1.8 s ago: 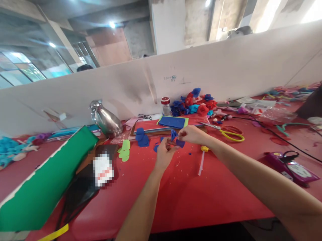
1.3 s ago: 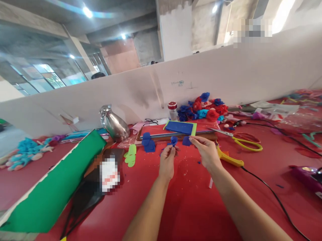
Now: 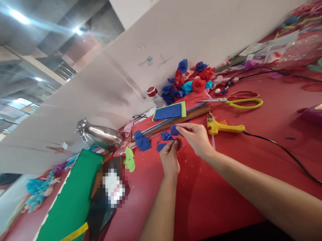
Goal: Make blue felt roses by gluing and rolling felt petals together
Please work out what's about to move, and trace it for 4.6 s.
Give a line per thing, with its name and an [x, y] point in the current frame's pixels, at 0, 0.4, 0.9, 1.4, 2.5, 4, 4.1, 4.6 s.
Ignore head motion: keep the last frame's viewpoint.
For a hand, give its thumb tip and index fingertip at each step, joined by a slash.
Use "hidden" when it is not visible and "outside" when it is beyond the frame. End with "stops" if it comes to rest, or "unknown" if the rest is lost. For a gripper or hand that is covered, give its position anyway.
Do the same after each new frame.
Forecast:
left hand: [177, 141]/[178, 141] [178, 141]/[178, 141] [178, 141]/[178, 142] [178, 142]/[178, 141] [173, 141]/[173, 138] [169, 140]/[168, 139] stops
right hand: [177, 127]/[174, 126] [176, 130]/[172, 129] [175, 132]/[171, 131] [175, 132]/[172, 132] [171, 140]/[170, 139] [167, 143]/[168, 143] [167, 143]/[168, 143] [171, 141]/[169, 141]

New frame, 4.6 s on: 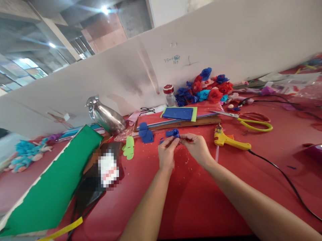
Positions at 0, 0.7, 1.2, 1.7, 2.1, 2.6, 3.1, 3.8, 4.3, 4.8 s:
yellow hot glue gun: [229, 141] [229, 141] [229, 141] [229, 141] [226, 139] [231, 135] [212, 148] [209, 149] [210, 149] [215, 143]
blue felt rose on a stem: [176, 133] [176, 133] [179, 130] [181, 129] [184, 131] [181, 131] [184, 132] [189, 134] [189, 134] [180, 131]
left hand: [178, 139]/[177, 137] [179, 139]/[178, 138] [182, 140]/[179, 135] [178, 139]/[177, 135] [179, 140]/[180, 136] [183, 141]/[182, 138] [185, 144]/[184, 140] [188, 145]/[187, 142] [187, 145]/[186, 142] [182, 142]/[180, 138]
right hand: [179, 139]/[175, 139] [180, 140]/[177, 140] [179, 137]/[179, 138] [196, 139]/[194, 133] [230, 146]/[226, 134] [227, 140]/[226, 138] [206, 153]/[210, 154] [203, 153]/[210, 155] [204, 152]/[210, 155] [213, 146]/[216, 148]

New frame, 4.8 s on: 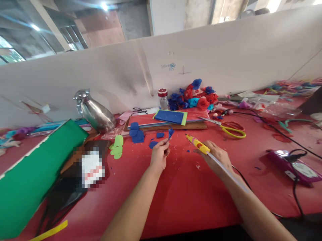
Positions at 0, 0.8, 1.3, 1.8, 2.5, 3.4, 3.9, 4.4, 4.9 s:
yellow hot glue gun: [200, 145] [214, 144] stops
blue felt rose on a stem: [171, 133] [174, 132] [175, 133] [176, 133] [174, 132] [171, 142] [163, 136] stops
right hand: [199, 149]/[202, 150] [172, 136]/[180, 129] [180, 137]/[183, 130] [177, 137]/[181, 130] [172, 141]/[171, 145] [173, 145]/[170, 147] [171, 144]/[168, 147] stops

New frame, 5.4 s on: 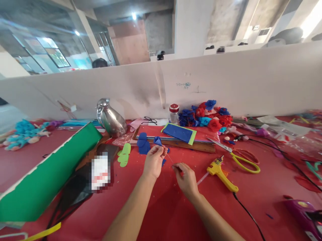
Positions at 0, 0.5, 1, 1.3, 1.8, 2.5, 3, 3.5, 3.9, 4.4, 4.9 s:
blue felt rose on a stem: [157, 141] [170, 143] [161, 143] [171, 140] [167, 139] [168, 133] [166, 132] [170, 137] [175, 146] [173, 158] [175, 159]
left hand: [164, 147]/[162, 151] [172, 150]/[169, 154] [165, 147]/[163, 147] [170, 142]/[171, 142] [167, 139]/[168, 140] [169, 140]/[171, 142] [169, 139]/[171, 142] [166, 140]/[171, 140] [173, 150]/[177, 152] [176, 162]/[180, 161] [173, 162]/[177, 161]
right hand: [175, 166]/[172, 169] [180, 167]/[174, 167] [208, 166]/[209, 157] [174, 148]/[173, 142] [166, 139]/[164, 140] [166, 139]/[165, 140] [166, 139]/[166, 143] [172, 140]/[168, 136] [174, 153]/[172, 151] [176, 163]/[175, 162] [182, 160]/[179, 159]

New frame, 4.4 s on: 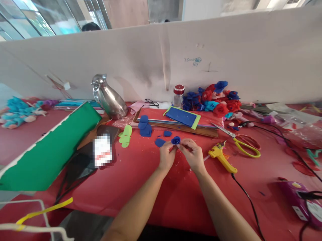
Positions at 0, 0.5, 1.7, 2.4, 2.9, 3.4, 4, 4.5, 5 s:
blue felt rose on a stem: [176, 141] [178, 142] [180, 143] [175, 138] [171, 133] [175, 128] [184, 124] [176, 133] [178, 143]
left hand: [178, 145]/[182, 144] [175, 144]/[179, 143] [175, 145]/[180, 146] [175, 142]/[178, 144] [177, 142]/[178, 141] [173, 140]/[175, 138] [155, 136]/[152, 131] [178, 142]/[178, 141] [178, 143]/[180, 144]
right hand: [179, 145]/[178, 144] [185, 143]/[182, 142] [186, 141]/[185, 144] [186, 140]/[184, 144] [178, 146]/[177, 144] [180, 145]/[178, 146] [184, 142]/[183, 141] [177, 147]/[175, 147] [178, 147]/[176, 142]

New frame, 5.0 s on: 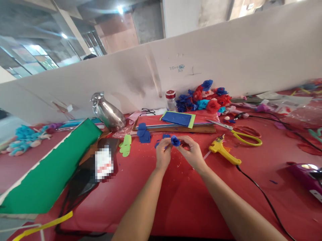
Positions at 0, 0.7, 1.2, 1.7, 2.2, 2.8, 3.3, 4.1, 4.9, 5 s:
blue felt rose on a stem: [175, 141] [176, 140] [175, 139] [174, 141] [174, 141] [175, 141] [175, 139] [179, 140] [166, 130] [167, 132]
left hand: [175, 142]/[177, 143] [176, 143]/[178, 142] [170, 138]/[172, 142] [169, 138]/[171, 143] [168, 137]/[170, 142] [170, 137]/[171, 141] [169, 137]/[172, 142] [178, 144]/[178, 144] [172, 140]/[170, 141] [174, 141]/[172, 141]
right hand: [176, 145]/[174, 141] [176, 143]/[176, 145] [176, 142]/[177, 145] [176, 144]/[176, 147] [176, 144]/[176, 145] [176, 143]/[176, 144] [175, 144]/[176, 145] [177, 143]/[179, 142] [182, 138]/[180, 137] [183, 136]/[180, 136]

